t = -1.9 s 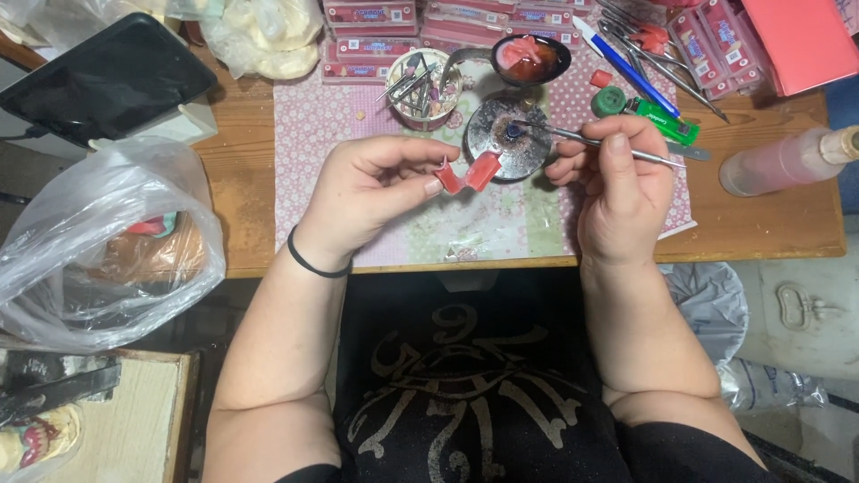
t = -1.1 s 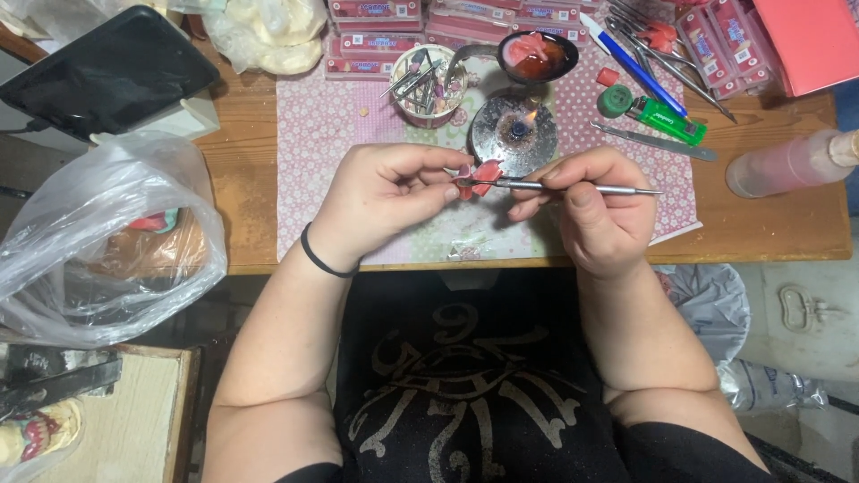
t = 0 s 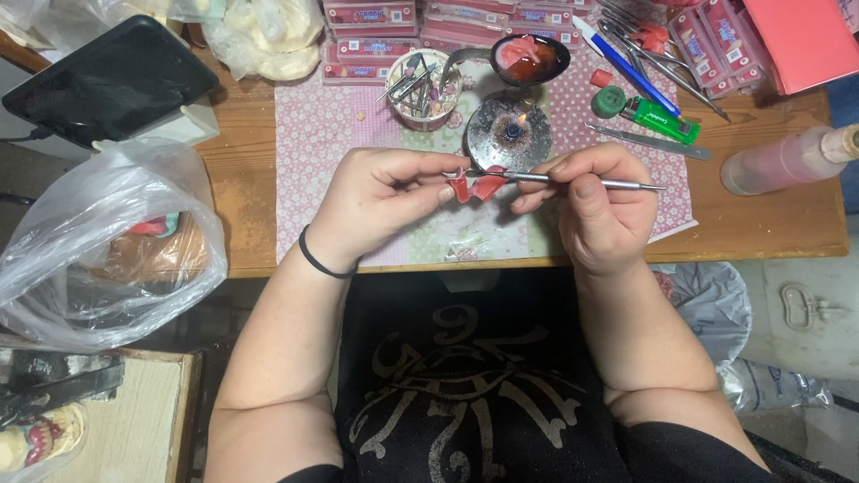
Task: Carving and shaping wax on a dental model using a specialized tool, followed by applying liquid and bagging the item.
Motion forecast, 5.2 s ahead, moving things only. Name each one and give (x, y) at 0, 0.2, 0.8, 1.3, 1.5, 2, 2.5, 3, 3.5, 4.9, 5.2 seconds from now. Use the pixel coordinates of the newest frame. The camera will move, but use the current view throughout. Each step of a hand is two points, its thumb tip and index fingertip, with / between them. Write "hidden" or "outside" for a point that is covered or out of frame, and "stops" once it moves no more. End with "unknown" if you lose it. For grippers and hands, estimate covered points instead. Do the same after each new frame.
metal wax carving tool: (564, 180) (559, 183) (562, 182) (552, 191) (563, 188) (561, 186) (561, 191) (549, 208) (539, 226) (627, 125) (653, 131)
pink wax bite rim: (475, 186) (475, 189) (478, 196) (477, 196) (478, 195) (478, 195) (478, 197) (479, 196) (474, 177) (468, 168) (465, 166)
left hand: (458, 193)/(467, 162) (458, 195)/(470, 163) (458, 198)/(469, 167) (455, 199)/(469, 168) (456, 199)/(468, 168) (456, 199)/(468, 166) (456, 199)/(469, 165) (452, 198)/(467, 163) (445, 188)/(458, 155) (443, 183)/(448, 148) (438, 180)/(445, 147)
right hand: (581, 179)/(559, 179) (577, 182)/(556, 182) (579, 182)/(558, 180) (564, 192)/(544, 189) (579, 189)/(558, 186) (578, 187)/(557, 182) (580, 193)/(558, 187) (545, 218)/(530, 206) (533, 245)/(518, 220) (620, 123)/(606, 113) (652, 128)/(632, 118)

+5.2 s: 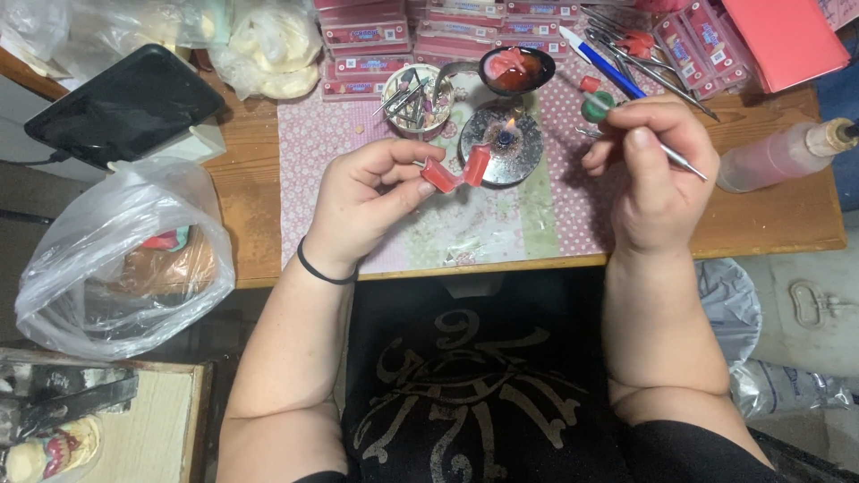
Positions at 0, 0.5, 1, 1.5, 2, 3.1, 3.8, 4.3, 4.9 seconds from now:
metal wax carving tool: (636, 131) (580, 159) (592, 162) stops
pink wax bite rim: (458, 172) (445, 165) (339, 164) (297, 178) (306, 186) (387, 206) (390, 208) (408, 210) (433, 185)
teal dental impression: hidden hidden (381, 176) (358, 187) (368, 215) (379, 214) (382, 215) (402, 216) (434, 189)
left hand: (432, 186)/(438, 154) (423, 179)/(430, 144) (355, 185)/(328, 156) (311, 201)/(283, 188) (315, 208)/(288, 189) (381, 227)/(373, 209) (401, 248)/(342, 181) (421, 239)/(378, 183) (453, 221)/(401, 150)
right hand: (635, 128)/(617, 120) (603, 169)/(598, 164) (594, 175)/(641, 121) (364, 226)/(370, 193) (409, 228)/(395, 221) (406, 229)/(396, 158) (415, 232)/(402, 161) (438, 230)/(451, 155) (738, 163)/(816, 140)

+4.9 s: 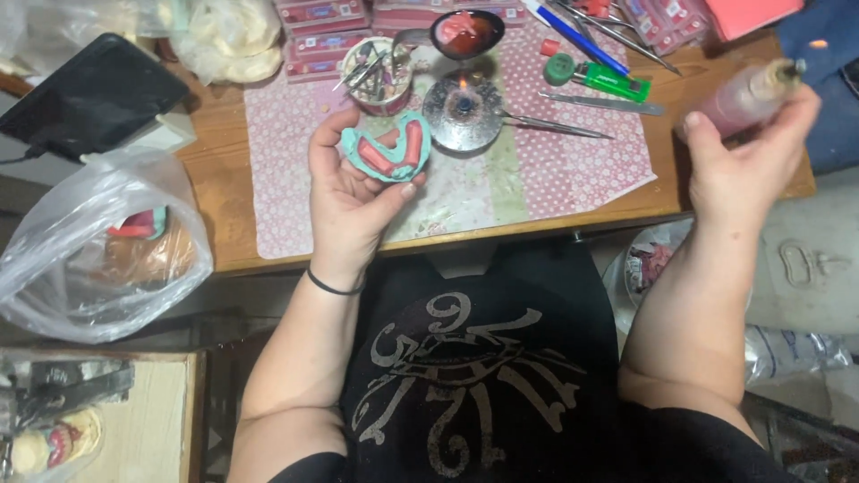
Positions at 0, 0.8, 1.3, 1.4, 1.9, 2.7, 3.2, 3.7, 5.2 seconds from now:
pink wax bite rim: (393, 154) (375, 163) (379, 176) (380, 177) (376, 175) (360, 170) (367, 169) (369, 175) (367, 159)
teal dental impression: (389, 156) (363, 166) (365, 179) (365, 181) (362, 178) (351, 173) (356, 172) (354, 176) (353, 165)
plastic alcohol torch bottle: (745, 102) (445, 194) (443, 188) (438, 185) (437, 194) (434, 206) (419, 208) (418, 215) (417, 204)
left hand: (415, 189)/(357, 121) (392, 195)/(323, 129) (380, 205)/(330, 150) (377, 203)/(334, 156) (377, 204)/(326, 152) (378, 207)/(320, 133) (382, 198)/(316, 137) (374, 198)/(317, 157) (373, 189)/(319, 146)
right hand: (696, 116)/(767, 86) (422, 224)/(463, 169) (421, 209)/(461, 161) (417, 208)/(456, 161) (418, 213)/(452, 170) (412, 224)/(449, 183) (395, 233)/(436, 179) (397, 240)/(435, 192) (402, 214)/(429, 185)

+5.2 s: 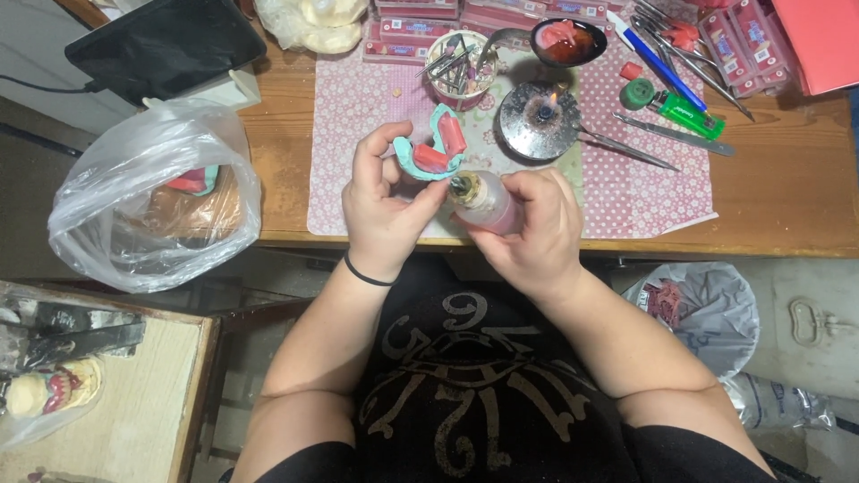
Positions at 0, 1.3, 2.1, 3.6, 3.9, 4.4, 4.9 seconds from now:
pink wax bite rim: (440, 149) (316, 126) (201, 147) hidden hidden hidden hidden
teal dental impression: (434, 153) (310, 129) (194, 152) (365, 136) (385, 141) (358, 152) (359, 150)
plastic alcohol torch bottle: (486, 203) (768, 164) stops
left hand: (439, 180)/(398, 128) (341, 153)/(303, 116) (219, 179)/(190, 134) (342, 151)/(339, 149) (367, 150)/(357, 140) (331, 167)/(355, 152) (343, 171)/(356, 154)
right hand: (465, 210)/(506, 186) (601, 201)/(601, 195) (334, 304)/(306, 306) (410, 117)/(394, 100) (401, 123)/(383, 110) (383, 158)/(371, 144) (391, 161)/(371, 144)

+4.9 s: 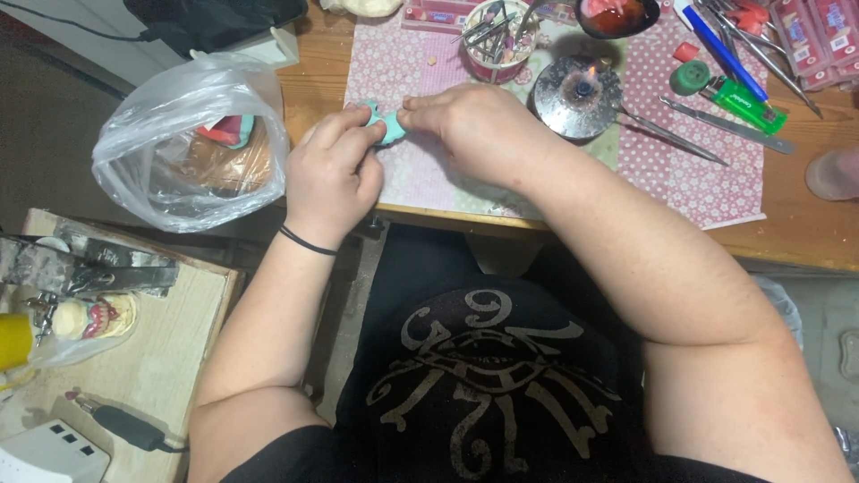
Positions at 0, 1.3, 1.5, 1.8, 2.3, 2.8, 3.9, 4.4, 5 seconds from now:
pink wax bite rim: hidden (401, 161) (403, 159) (399, 156) (402, 157) (409, 163) (388, 126) (396, 124) (381, 139)
teal dental impression: (384, 126) (403, 164) (405, 163) (399, 159) (403, 161) (407, 168) (386, 123) (391, 120) (380, 141)
left hand: (365, 146)/(380, 129) (374, 108)/(418, 97) (378, 107)/(419, 99) (367, 99)/(421, 89) (369, 98)/(424, 94) (362, 92)/(444, 101) (329, 100)/(378, 55) (344, 103)/(386, 59) (323, 135)/(351, 85)
right hand: (414, 140)/(397, 122) (408, 139)/(404, 124) (408, 139)/(402, 125) (411, 151)/(398, 113) (409, 142)/(398, 124) (404, 152)/(395, 134) (404, 150)/(406, 131) (402, 150)/(402, 135) (405, 179)/(398, 118)

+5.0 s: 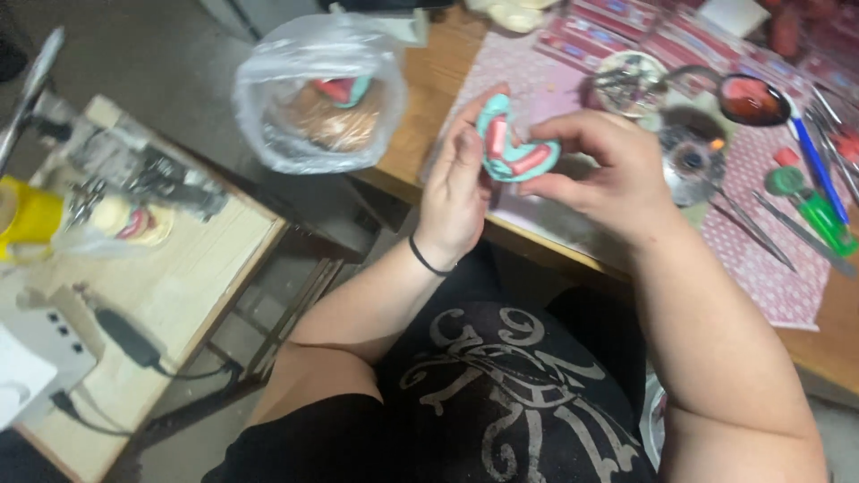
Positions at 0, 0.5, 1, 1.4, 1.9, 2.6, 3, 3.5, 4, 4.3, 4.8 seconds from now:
pink wax bite rim: (511, 152) (386, 159) hidden hidden hidden hidden hidden hidden hidden hidden hidden
teal dental impression: (510, 153) (387, 162) hidden hidden hidden hidden hidden hidden hidden hidden hidden
clear plastic bag: (319, 94) (319, 94) (315, 87) (343, 89) (455, 104) (482, 125) (477, 127) (452, 161) (419, 175) (434, 160) (437, 151)
left hand: (468, 132)/(495, 94) (224, 177)/(242, 157) (252, 129)/(258, 90) (260, 147)/(262, 78) (354, 128)/(408, 79) (399, 160)/(426, 112) (394, 178)/(387, 138) (377, 139)/(371, 151) (356, 126)/(369, 117) (388, 82)/(386, 91) (402, 108)/(390, 125)
right hand: (521, 195)/(534, 137) (397, 193)/(408, 138) (312, 106)/(322, 96) (365, 77)/(335, 38) (485, 139)/(491, 31) (568, 174)/(542, 140) (555, 182)/(568, 193) (446, 252)/(473, 246) (358, 127)/(365, 131) (385, 82)/(393, 97) (415, 88)/(409, 99)

